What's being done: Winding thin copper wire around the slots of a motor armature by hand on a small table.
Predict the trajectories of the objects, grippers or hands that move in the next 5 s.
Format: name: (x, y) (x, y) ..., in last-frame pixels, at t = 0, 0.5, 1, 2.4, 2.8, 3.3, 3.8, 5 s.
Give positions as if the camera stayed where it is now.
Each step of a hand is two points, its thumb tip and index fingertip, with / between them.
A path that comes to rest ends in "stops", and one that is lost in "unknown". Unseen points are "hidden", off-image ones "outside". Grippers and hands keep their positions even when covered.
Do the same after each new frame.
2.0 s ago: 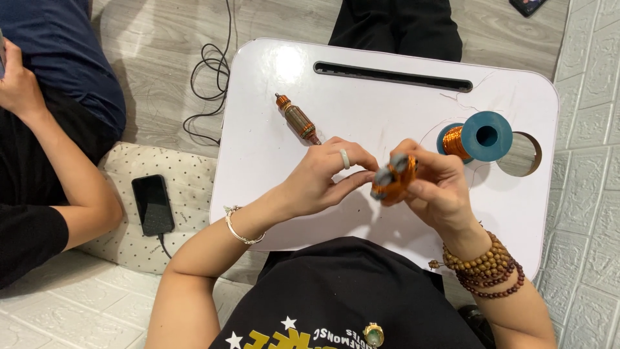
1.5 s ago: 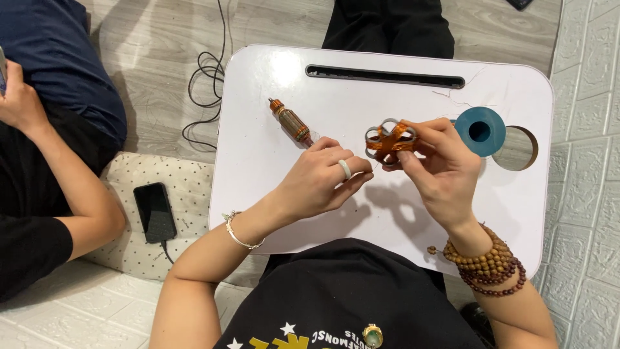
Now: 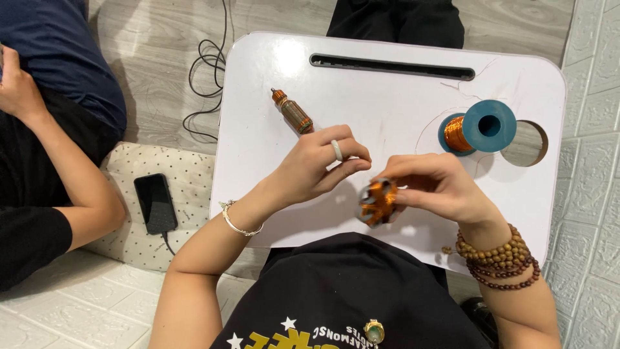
copper-wound grey ring core: (378, 202) (407, 143) (402, 133) (398, 169) (405, 135) (368, 200) (406, 135) (412, 130)
left hand: (367, 163)/(368, 160) (363, 156)/(374, 143) (357, 155)/(372, 147) (365, 162)/(372, 163) (372, 178)/(365, 179) (366, 172)/(368, 171) (369, 170)/(366, 170) (366, 159)/(365, 159)
right hand: (393, 193)/(376, 182) (426, 152)/(428, 132) (411, 144)/(429, 132) (414, 177)/(415, 159) (411, 143)/(433, 131) (388, 195)/(377, 183) (417, 144)/(429, 125) (423, 141)/(429, 115)

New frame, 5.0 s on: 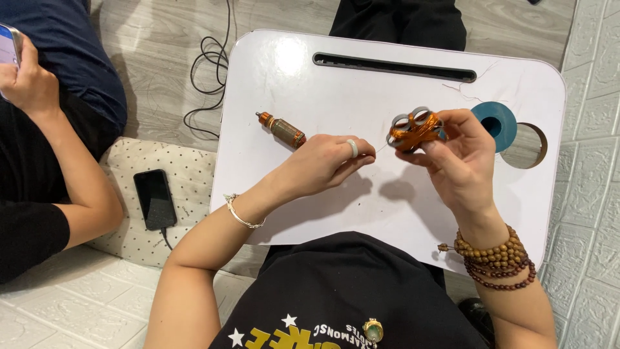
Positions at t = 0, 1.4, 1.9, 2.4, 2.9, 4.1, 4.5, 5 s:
copper-wound grey ring core: (416, 131) (422, 128) (427, 125) (407, 141) (403, 167) (420, 115) (398, 139) (390, 184)
cylindrical motor armature with shaft: (287, 133) (351, 202) (373, 206) stops
left hand: (370, 158)/(369, 158) (377, 168)/(377, 175) (366, 156)/(359, 173) (354, 128)/(358, 143) (349, 121)/(355, 133) (379, 175)/(379, 178) (372, 151)/(370, 151) (327, 96)/(331, 104)
right hand: (427, 141)/(433, 116) (435, 139)/(448, 121) (441, 130)/(440, 115) (428, 137)/(427, 125) (424, 162)/(415, 148) (436, 122)/(443, 108) (416, 137)/(416, 121) (410, 176)/(393, 165)

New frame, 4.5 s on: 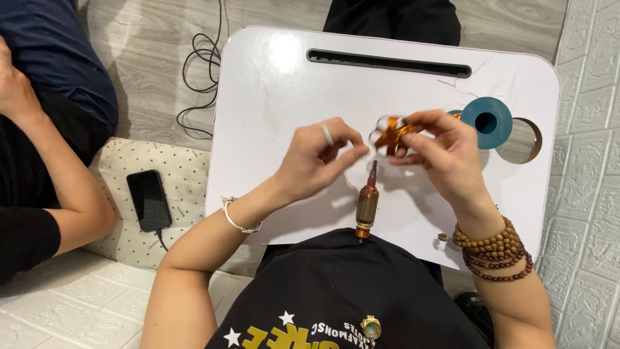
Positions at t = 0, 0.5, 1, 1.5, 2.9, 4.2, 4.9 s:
copper-wound grey ring core: (391, 136) (384, 181) (420, 130) (380, 164) (380, 194) (386, 198) (392, 161)
cylindrical motor armature with shaft: (367, 205) (367, 205) (367, 205) (367, 205) (407, 128) (392, 122) (338, 109)
left hand: (364, 148)/(363, 148) (318, 94)/(323, 101) (352, 124)/(354, 125) (373, 155)/(381, 151) (368, 154)/(367, 154) (377, 170)/(374, 170) (383, 181)/(379, 181)
right hand: (409, 133)/(408, 117) (403, 172)/(387, 161) (437, 134)/(427, 107) (388, 159)/(379, 145) (391, 184)/(381, 170) (403, 187)/(390, 178) (395, 164)/(399, 142)

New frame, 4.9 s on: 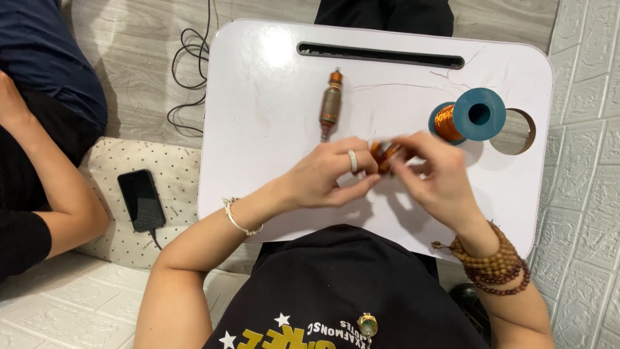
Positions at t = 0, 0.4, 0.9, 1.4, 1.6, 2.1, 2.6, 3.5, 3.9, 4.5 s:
copper-wound grey ring core: (387, 156) (399, 165) (406, 128) (405, 180) (416, 128) (379, 189) (402, 177) (461, 151) (401, 165) (441, 133)
cylindrical motor armature with shaft: (330, 105) (279, 99) (258, 124) (252, 140) (252, 140) (252, 140) (252, 140) (252, 140) (252, 140) (280, 160)
left hand: (377, 177)/(373, 177) (357, 144)/(360, 148) (384, 179)/(382, 180) (379, 152)/(382, 157) (386, 167)/(386, 167) (378, 154)/(378, 152) (379, 148)/(383, 145) (399, 176)/(404, 170) (383, 164)/(389, 157) (385, 160)/(391, 154)
right hand: (390, 159)/(393, 137) (416, 162)/(407, 142) (418, 130)/(426, 110) (413, 171)/(405, 151) (436, 129)/(445, 111) (394, 184)/(387, 167) (419, 170)/(415, 147) (476, 161)/(477, 126) (408, 175)/(406, 151) (461, 140)/(468, 117)

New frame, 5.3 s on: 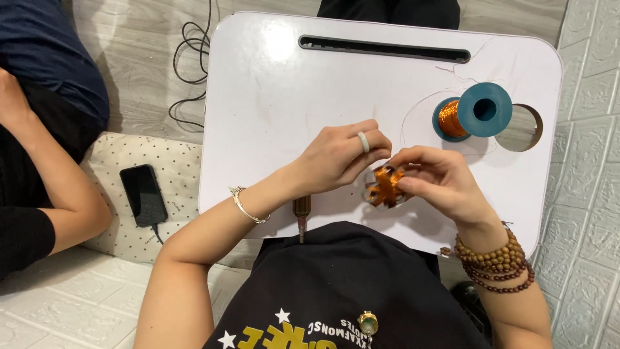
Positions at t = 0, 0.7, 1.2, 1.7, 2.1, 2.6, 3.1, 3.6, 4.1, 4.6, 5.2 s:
copper-wound grey ring core: (386, 186) (401, 128) (400, 113) (427, 140) (443, 136) (407, 108) (385, 148) (392, 146) (394, 123) (364, 172) (416, 119)
cylindrical motor armature with shaft: (301, 204) (301, 204) (301, 204) (313, 139) (337, 124) (334, 118) (334, 118) (347, 94) (408, 161) (400, 121) (387, 70)
left hand: (385, 148)/(384, 153) (381, 149)/(379, 151) (366, 151)/(376, 136) (321, 149)/(326, 119) (360, 140)/(359, 105) (393, 159)/(391, 152) (379, 141)/(377, 141) (373, 139)/(375, 139) (371, 152)/(367, 155) (358, 128)/(368, 125) (383, 160)/(384, 159)
right hand: (401, 179)/(394, 160) (413, 135)/(426, 112) (420, 126)/(425, 92) (447, 140)/(438, 111) (470, 139)/(463, 106) (428, 106)/(434, 92) (402, 137)/(393, 121) (414, 145)/(408, 121) (411, 127)/(418, 106) (382, 171)/(373, 155) (430, 123)/(441, 107)

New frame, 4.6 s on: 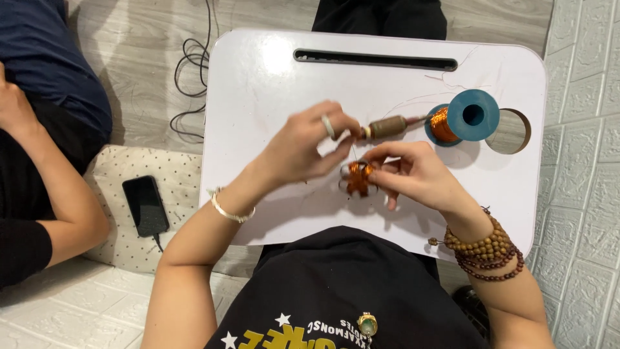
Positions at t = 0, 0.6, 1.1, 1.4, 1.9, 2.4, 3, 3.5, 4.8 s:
copper-wound grey ring core: (358, 178) (405, 126) (377, 167) (372, 173) (421, 146) (372, 193) (385, 155) (412, 145) (369, 189)
cylindrical motor armature with shaft: (387, 127) (372, 82) stops
left hand: (350, 135)/(359, 132) (375, 165)/(376, 164) (372, 162)/(362, 161) (368, 154)/(355, 155) (375, 171)/(378, 170) (371, 160)/(368, 157) (370, 170)/(365, 170) (371, 160)/(368, 167) (367, 181)/(359, 177)
right hand: (375, 177)/(366, 162) (419, 129)/(428, 114) (394, 167)/(384, 151) (384, 172)/(371, 159) (433, 160)/(446, 136) (391, 191)/(380, 179) (394, 159)/(392, 145) (421, 157)/(436, 136) (371, 189)/(365, 178)

